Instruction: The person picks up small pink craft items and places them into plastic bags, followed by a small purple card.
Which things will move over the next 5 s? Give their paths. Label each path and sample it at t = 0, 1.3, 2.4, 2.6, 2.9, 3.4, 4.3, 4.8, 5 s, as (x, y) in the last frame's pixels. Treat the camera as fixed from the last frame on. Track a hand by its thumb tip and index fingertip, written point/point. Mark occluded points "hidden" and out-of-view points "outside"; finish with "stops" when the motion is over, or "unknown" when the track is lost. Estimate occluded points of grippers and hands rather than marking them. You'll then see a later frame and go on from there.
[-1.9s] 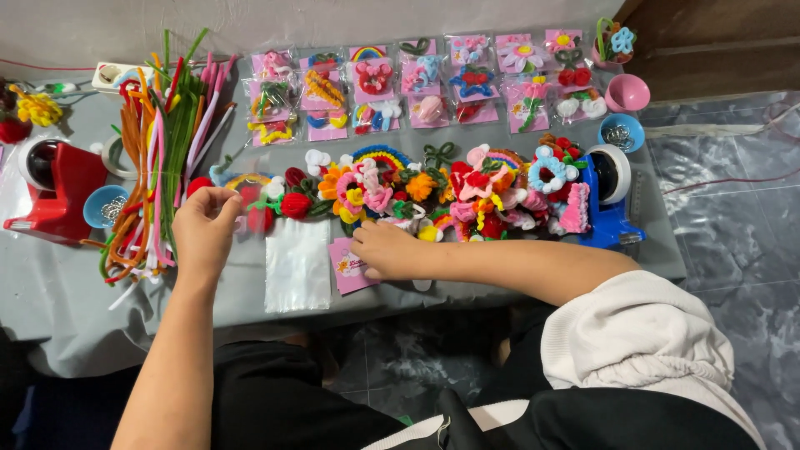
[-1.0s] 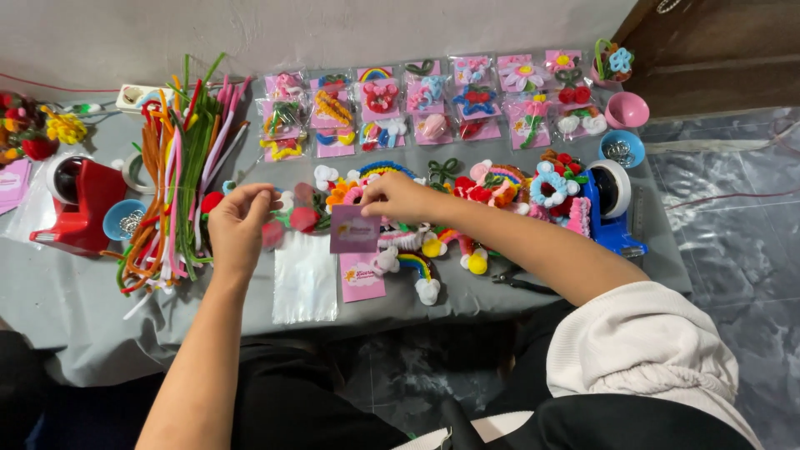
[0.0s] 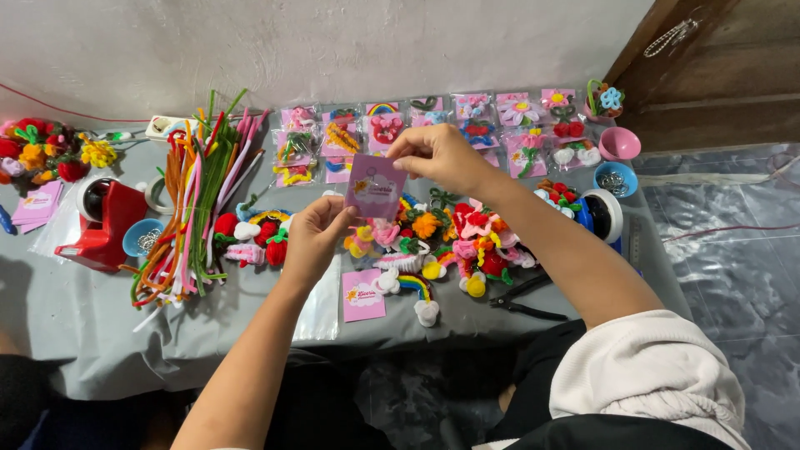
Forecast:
clear plastic bag: (366, 225) (363, 229) (304, 218) (301, 232) (299, 246) (299, 250) (300, 197) (299, 199) (292, 197)
small purple card: (375, 186) (363, 230) (305, 221) (301, 235) (299, 251) (299, 253) (302, 200) (301, 203) (294, 199)
pink pipe-cleaner ring with red ears and bow: (356, 219) (356, 219) (356, 219) (356, 219) (356, 219) (356, 219) (357, 219) (359, 178) (362, 172)
small light-pink pipe-cleaner craft: (385, 233) hidden hidden hidden (407, 199) (414, 223) (408, 222) stops
left hand: (357, 209)/(358, 206) (357, 221)/(356, 219) (291, 217)/(294, 210) (288, 232)/(293, 224) (285, 245)/(290, 237) (285, 246)/(285, 242) (287, 196)/(290, 192) (283, 200)/(285, 195) (275, 197)/(277, 193)
right hand: (399, 165)/(389, 159) (372, 202)/(360, 196) (406, 236)/(398, 217) (411, 225)/(397, 208) (402, 201)/(389, 195) (403, 209)/(404, 209) (364, 226)/(380, 228) (358, 184)/(373, 179) (368, 175)/(379, 167)

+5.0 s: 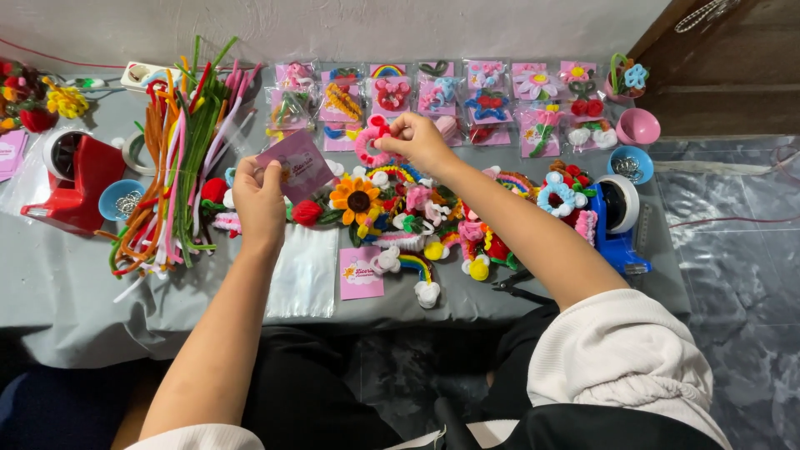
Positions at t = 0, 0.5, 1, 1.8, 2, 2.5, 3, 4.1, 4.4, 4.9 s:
clear plastic bag: (295, 164) (315, 175) (357, 182) (371, 186) (363, 184) (369, 186) (364, 182) (381, 197) (379, 196) (388, 206)
small purple card: (296, 166) (316, 183) (357, 189) (371, 192) (363, 189) (368, 190) (364, 184) (380, 201) (377, 200) (386, 210)
pink pipe-cleaner ring with red ears and bow: (374, 141) (383, 137) (367, 154) (370, 153) (365, 153) (367, 155) (404, 119) (416, 99) (415, 111) (411, 164)
left hand: (276, 163)/(278, 159) (295, 177)/(232, 137) (356, 169)/(355, 160) (362, 171)/(364, 177) (354, 168)/(357, 173) (361, 170)/(364, 173) (353, 173)/(362, 161) (369, 188)/(342, 132) (366, 186)/(344, 133) (377, 192)/(378, 158)
right hand: (378, 144)/(389, 135) (387, 122)/(392, 118) (378, 159)/(373, 137) (366, 159)/(369, 142) (376, 158)/(369, 140) (382, 152)/(374, 141) (431, 121)/(423, 108) (449, 97)/(444, 87) (446, 107)/(443, 99) (432, 152)/(425, 139)

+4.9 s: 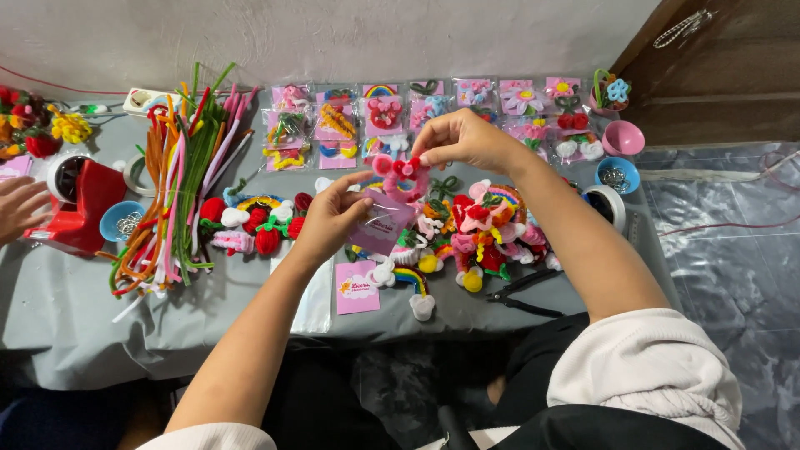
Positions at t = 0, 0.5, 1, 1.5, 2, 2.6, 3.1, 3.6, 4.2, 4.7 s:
clear plastic bag: (381, 217) (384, 222) (384, 220) (386, 223) (386, 224) (384, 227) (375, 236) (379, 240) (384, 223) (375, 205)
small purple card: (380, 221) (383, 229) (382, 231) (382, 234) (382, 233) (381, 235) (371, 243) (376, 248) (379, 230) (372, 212)
pink pipe-cleaner ring with red ears and bow: (401, 176) (391, 186) (386, 199) (389, 203) (396, 206) (391, 211) (384, 218) (387, 222) (394, 216) (383, 198)
left hand: (370, 204)/(371, 171) (370, 203)/(376, 186) (385, 214)/(383, 194) (389, 218)/(386, 202) (381, 213)/(382, 201) (379, 214)/(379, 206) (373, 217)/(374, 210) (371, 220)/(372, 216) (350, 199)/(366, 190) (339, 201)/(348, 189)
right hand: (422, 164)/(415, 153) (404, 168)/(404, 159) (404, 139)/(400, 146) (415, 178)/(406, 175) (415, 195)/(413, 196) (413, 199)/(410, 196) (403, 213)/(397, 208) (404, 205)/(396, 200) (405, 205)/(398, 196) (404, 142)/(398, 181)

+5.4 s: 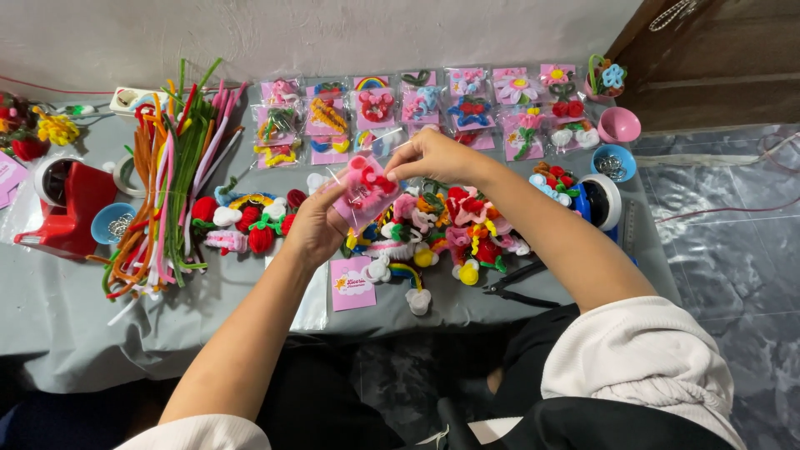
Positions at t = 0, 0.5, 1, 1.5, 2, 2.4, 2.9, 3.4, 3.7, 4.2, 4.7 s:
clear plastic bag: (368, 189) (376, 193) (432, 250) (441, 260) (447, 253) (436, 250) (423, 215) (422, 221) (421, 214) (420, 217) (424, 220)
small purple card: (364, 195) (372, 200) (427, 254) (436, 264) (441, 254) (431, 251) (419, 219) (419, 226) (417, 217) (419, 223) (424, 228)
pink pipe-cleaner ring with red ears and bow: (370, 184) (379, 188) (438, 246) (445, 261) (455, 253) (437, 248) (424, 210) (425, 217) (423, 209) (422, 213) (427, 218)
left hand: (344, 179)/(352, 169) (360, 195)/(357, 176) (421, 242)/(424, 231) (426, 255)/(428, 249) (429, 250)/(432, 232) (411, 222)/(423, 222) (391, 200)/(409, 190) (396, 205)/(409, 203) (383, 205)/(401, 195) (401, 203)/(403, 192) (402, 197)/(409, 196)
right hand: (390, 181)/(387, 178) (438, 147)/(411, 149) (462, 236)/(433, 188) (460, 252)/(434, 230) (473, 249)/(458, 232) (457, 243)/(445, 223) (464, 208)/(460, 190) (459, 206)/(452, 192) (467, 189)/(471, 172) (461, 192)/(458, 190) (466, 193)/(462, 193)

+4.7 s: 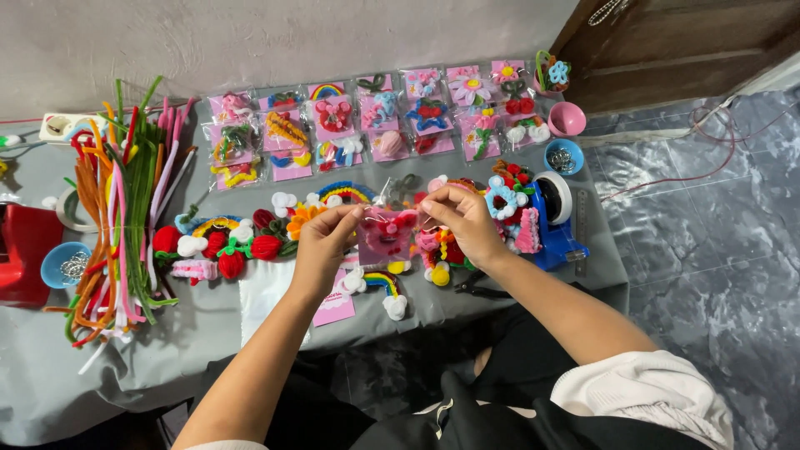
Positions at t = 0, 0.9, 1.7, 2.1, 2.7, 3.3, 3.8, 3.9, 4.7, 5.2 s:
clear plastic bag: (385, 234) (387, 243) (392, 254) (387, 250) (384, 230) (382, 228) (376, 231) (374, 231) (382, 232) (389, 236)
small purple card: (385, 241) (385, 249) (389, 261) (384, 258) (381, 238) (381, 233) (374, 235) (372, 235) (380, 236) (388, 240)
pink pipe-cleaner ring with red ears and bow: (388, 231) (388, 242) (395, 254) (389, 248) (385, 230) (385, 228) (377, 230) (375, 230) (384, 230) (390, 233)
left hand: (359, 212)/(367, 210) (358, 219)/(357, 214) (375, 275)/(376, 241) (370, 265)/(376, 234) (361, 214)/(369, 210) (361, 214)/(364, 214) (356, 210)/(358, 214) (354, 208)/(357, 210) (354, 206)/(357, 205) (359, 209)/(364, 208)
right hand: (424, 203)/(421, 202) (419, 211)/(421, 204) (436, 199)/(429, 225) (426, 222)/(419, 211) (418, 213)/(417, 211) (420, 203)/(427, 200) (410, 226)/(404, 215) (410, 224)/(405, 217) (417, 205)/(410, 211) (413, 214)/(410, 216)

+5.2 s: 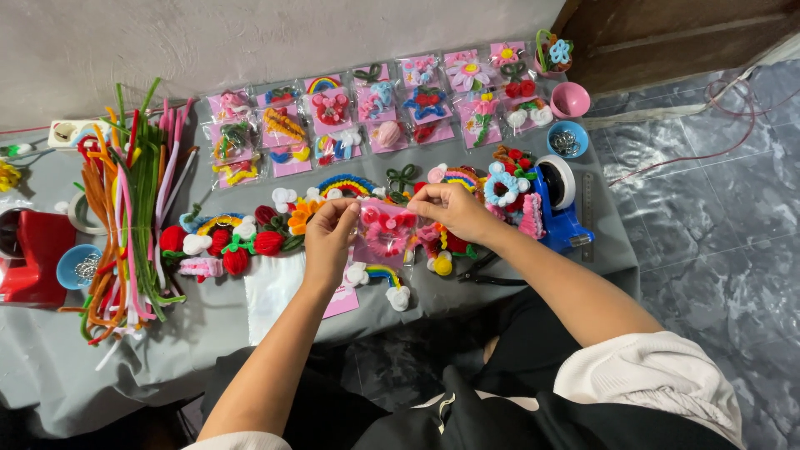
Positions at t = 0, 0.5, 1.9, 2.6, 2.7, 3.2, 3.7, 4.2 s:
clear plastic bag: (388, 231) (374, 222) (385, 212) (404, 233) (403, 233) (371, 188) (366, 203) (360, 205)
small purple card: (386, 235) (373, 224) (386, 219) (403, 240) (402, 239) (365, 197) (361, 207) (357, 209)
pink pipe-cleaner ring with red ears and bow: (389, 229) (376, 218) (385, 206) (407, 234) (406, 233) (375, 191) (374, 203) (368, 203)
left hand: (356, 206)/(361, 205) (338, 198)/(345, 197) (375, 222)/(339, 190) (395, 237)/(397, 223) (397, 237)/(397, 221) (356, 220)/(348, 199) (378, 231)/(361, 193) (379, 230)/(355, 186)
right hand: (411, 208)/(409, 210) (427, 200)/(417, 190) (396, 208)/(404, 193) (420, 183)/(409, 167) (415, 188)/(410, 181) (415, 155)/(415, 152) (398, 197)/(400, 194) (402, 184)/(402, 191)

